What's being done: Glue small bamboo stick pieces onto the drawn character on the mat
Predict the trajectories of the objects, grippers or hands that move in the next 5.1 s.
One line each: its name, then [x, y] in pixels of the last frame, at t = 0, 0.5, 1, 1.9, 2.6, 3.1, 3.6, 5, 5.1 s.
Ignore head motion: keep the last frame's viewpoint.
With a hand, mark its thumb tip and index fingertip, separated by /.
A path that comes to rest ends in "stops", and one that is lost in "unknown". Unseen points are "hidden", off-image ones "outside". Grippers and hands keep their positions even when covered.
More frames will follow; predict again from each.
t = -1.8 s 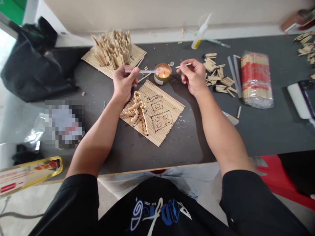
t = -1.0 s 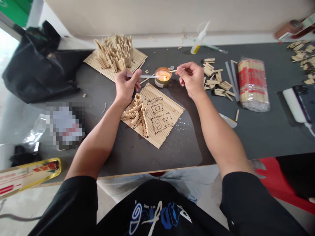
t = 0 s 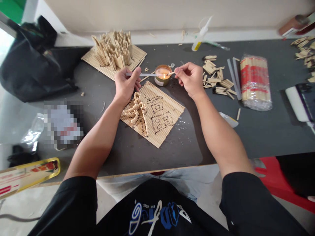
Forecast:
short bamboo stick piece: [173, 73] [172, 73] [173, 72] [172, 68] [174, 68] [174, 67] [171, 72] [124, 130] [125, 130]
left hand: [141, 67]/[133, 78] [140, 67]/[134, 75] [139, 67]/[132, 73] [141, 68]/[134, 73] [138, 69]/[133, 71] [139, 69]/[133, 72] [134, 67]/[132, 71] [139, 69]/[135, 71] [139, 68]/[136, 71]
right hand: [179, 70]/[177, 73] [177, 71]/[175, 73] [179, 68]/[177, 73] [178, 65]/[176, 67] [177, 65]/[179, 66] [177, 63]/[178, 65] [172, 70]/[174, 70] [129, 124]/[126, 132] [130, 122]/[128, 130]

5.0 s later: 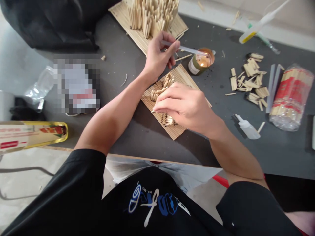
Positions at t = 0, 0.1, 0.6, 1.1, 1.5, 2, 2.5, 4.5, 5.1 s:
left hand: [178, 43]/[173, 45] [178, 43]/[174, 45] [182, 37]/[175, 45] [186, 74]/[174, 82] [184, 53]/[178, 74] [185, 40]/[175, 45] [186, 39]/[175, 46] [182, 38]/[173, 43] [186, 36]/[175, 39]
right hand: [161, 106]/[154, 114] [160, 104]/[154, 113] [161, 105]/[157, 112] [158, 106]/[155, 111] [160, 104]/[154, 111] [161, 101]/[155, 109] [162, 100]/[157, 108] [246, 63]/[240, 77] [232, 79]/[231, 78]

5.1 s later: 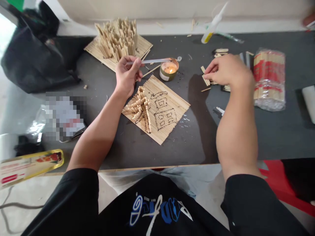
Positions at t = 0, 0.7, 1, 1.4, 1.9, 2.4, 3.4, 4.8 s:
translucent hot glue stick: [149, 61] [150, 60] [151, 60] [150, 61] [150, 61] [149, 60] [151, 33] [160, 30]
small bunch of short bamboo pieces: [206, 80] [201, 77] [201, 69] [199, 64] [198, 64] [196, 66] [181, 64] [178, 53]
left hand: [142, 58]/[139, 60] [141, 53]/[136, 63] [141, 55]/[138, 62] [142, 55]/[139, 61] [141, 57]/[138, 63] [142, 54]/[137, 62] [141, 42]/[145, 41] [167, 56]/[152, 71]
right hand: [204, 77]/[204, 76] [201, 79]/[201, 78] [197, 75]/[199, 70] [196, 71]/[198, 66] [198, 66]/[201, 60] [196, 67]/[197, 62] [177, 61]/[184, 53] [201, 24]/[214, 27]

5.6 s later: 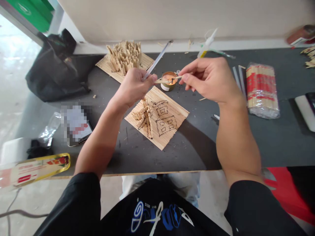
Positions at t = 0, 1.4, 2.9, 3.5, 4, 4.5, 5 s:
translucent hot glue stick: [157, 60] [170, 66] [175, 64] [166, 64] [151, 52] [149, 56] [135, 47]
small bunch of short bamboo pieces: [168, 79] [172, 79] [168, 77] [166, 77] [163, 77] [163, 76] [206, 63]
left hand: [161, 75]/[148, 87] [166, 82]/[162, 90] [174, 83]/[170, 94] [166, 82]/[162, 90] [152, 72]/[151, 86] [151, 73]/[148, 86] [141, 69]/[139, 80]
right hand: [181, 75]/[180, 74] [177, 70]/[184, 88] [165, 78]/[168, 86] [164, 78]/[166, 84] [173, 79]/[169, 83] [176, 78]/[170, 78] [204, 67]/[201, 70]

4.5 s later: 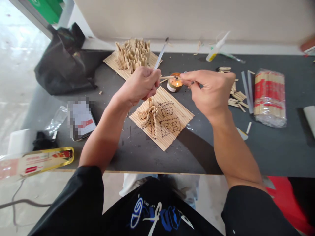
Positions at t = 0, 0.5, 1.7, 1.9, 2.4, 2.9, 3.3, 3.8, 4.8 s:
translucent hot glue stick: [160, 56] [147, 46] [171, 66] [170, 67] [175, 61] [162, 74] [164, 76] stops
small bunch of short bamboo pieces: [172, 77] [217, 66] [168, 83] [171, 83] [181, 84] [201, 69] [188, 75] [187, 76] [187, 77]
left hand: [161, 73]/[156, 86] [150, 68]/[148, 79] [167, 83]/[166, 95] [169, 84]/[167, 96] [164, 72]/[165, 90] [156, 73]/[156, 77] [159, 75]/[162, 77] [161, 78]/[162, 79] [160, 78]/[162, 78]
right hand: [186, 79]/[178, 79] [215, 70]/[211, 73] [174, 90]/[167, 87] [176, 88]/[165, 90] [187, 88]/[177, 84] [201, 65]/[206, 62] [194, 71]/[194, 72] [191, 71]/[193, 73] [193, 74]/[192, 74]

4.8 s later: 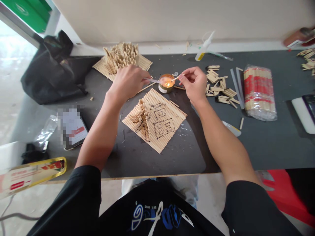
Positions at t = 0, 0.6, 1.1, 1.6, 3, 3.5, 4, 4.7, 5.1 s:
left hand: [149, 81]/[152, 81] [147, 76]/[147, 85] [149, 76]/[147, 84] unknown
right hand: [181, 75]/[182, 75] [182, 73]/[180, 72] [181, 74]/[180, 75] [180, 74]/[180, 75] [179, 74]/[182, 75] [174, 78]/[176, 78] [175, 76]/[178, 77] [180, 73]/[181, 75] [181, 72]/[183, 75]

